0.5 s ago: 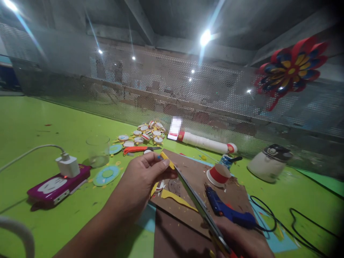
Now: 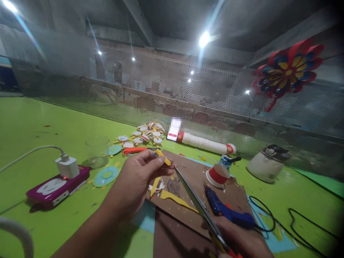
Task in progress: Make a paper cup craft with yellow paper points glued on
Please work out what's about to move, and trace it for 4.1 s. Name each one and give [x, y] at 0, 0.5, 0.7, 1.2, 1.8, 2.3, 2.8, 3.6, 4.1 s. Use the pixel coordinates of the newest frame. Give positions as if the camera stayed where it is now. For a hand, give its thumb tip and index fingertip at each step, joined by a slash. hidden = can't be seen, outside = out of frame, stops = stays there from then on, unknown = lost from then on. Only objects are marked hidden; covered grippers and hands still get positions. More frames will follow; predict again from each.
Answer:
red and yellow handled scissors: hidden [224, 214] [226, 204] [222, 191] [219, 186] [224, 203] [223, 230] [225, 232] [231, 211]
small yellow paper piece: [163, 157] [174, 167] [183, 179] [199, 202] [204, 216] [189, 174] [188, 174] [187, 180] [186, 180]
left hand: [170, 157]/[170, 161] [179, 168]/[177, 174] [187, 179]/[184, 184] [208, 204]/[203, 212] [209, 218]/[205, 220] [191, 181]/[186, 182] [190, 181]/[184, 183] [191, 184]/[184, 186] [189, 179]/[186, 184]

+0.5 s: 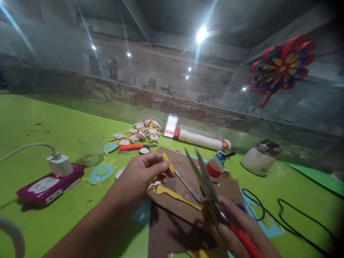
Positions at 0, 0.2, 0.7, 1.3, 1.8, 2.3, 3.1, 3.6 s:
red and yellow handled scissors: [216, 206] [218, 196] [214, 184] [212, 179] [216, 195] [215, 221] [216, 222] [222, 202]
small yellow paper piece: [168, 163] [177, 174] [192, 196] [196, 208] [183, 168] [182, 169] [180, 174] [179, 175]
left hand: [172, 163]/[171, 169] [181, 173]/[178, 179] [200, 197]/[196, 204] [202, 210]/[198, 212] [184, 175]/[179, 177] [184, 175]/[178, 178] [185, 179]/[178, 180] [182, 174]/[180, 178]
right hand: [211, 224]/[202, 208] [211, 209]/[203, 194] [203, 200]/[197, 184] [200, 195]/[198, 178] [214, 211]/[206, 203] [210, 242]/[202, 222] [212, 242]/[202, 225] [226, 215]/[208, 214]

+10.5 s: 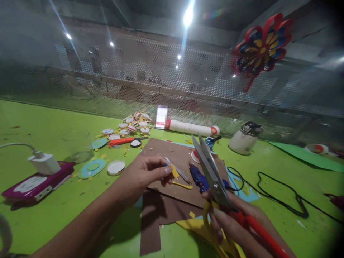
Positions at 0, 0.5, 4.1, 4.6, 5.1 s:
red and yellow handled scissors: [220, 195] [192, 171] hidden hidden [195, 175]
small yellow paper piece: [174, 171] [175, 183] [156, 146] [153, 145] [163, 152]
left hand: [174, 169]/[173, 178] [181, 183]/[175, 186] [156, 146]/[155, 145] [157, 146]/[154, 141] [168, 154]/[161, 152]
right hand: [213, 206]/[204, 190] [180, 186]/[178, 171] unknown

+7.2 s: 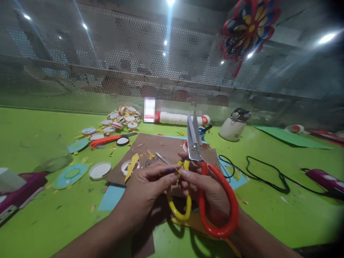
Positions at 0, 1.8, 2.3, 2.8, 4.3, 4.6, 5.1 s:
red and yellow handled scissors: [195, 152] hidden hidden [227, 185] [197, 162] [189, 170] [195, 164]
small yellow paper piece: [179, 169] [165, 163] [167, 163] [172, 168] hidden [175, 188] [176, 182]
left hand: [182, 176]/[184, 169] [161, 171]/[168, 162] [165, 169]/[170, 164] [170, 173]/[176, 168] [166, 189]/[165, 195] [174, 188]/[177, 193] [177, 181]/[179, 185]

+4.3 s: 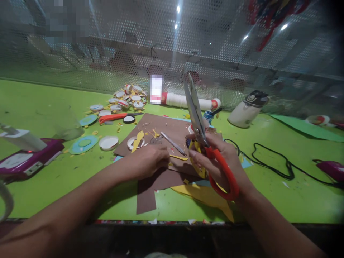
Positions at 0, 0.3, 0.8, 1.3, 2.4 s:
red and yellow handled scissors: [201, 138] [193, 145] [199, 139] [199, 136] [207, 133]
small yellow paper piece: hidden [177, 160] [178, 154] [181, 152] [182, 154]
left hand: [168, 162]/[167, 167] [176, 160]/[178, 165] [180, 153]/[181, 158] [182, 149]/[183, 158] [173, 154]/[181, 153]
right hand: [191, 153]/[188, 141] [182, 159]/[180, 141] [185, 153]/[186, 141] [185, 149]/[185, 140] [194, 144]/[191, 136]

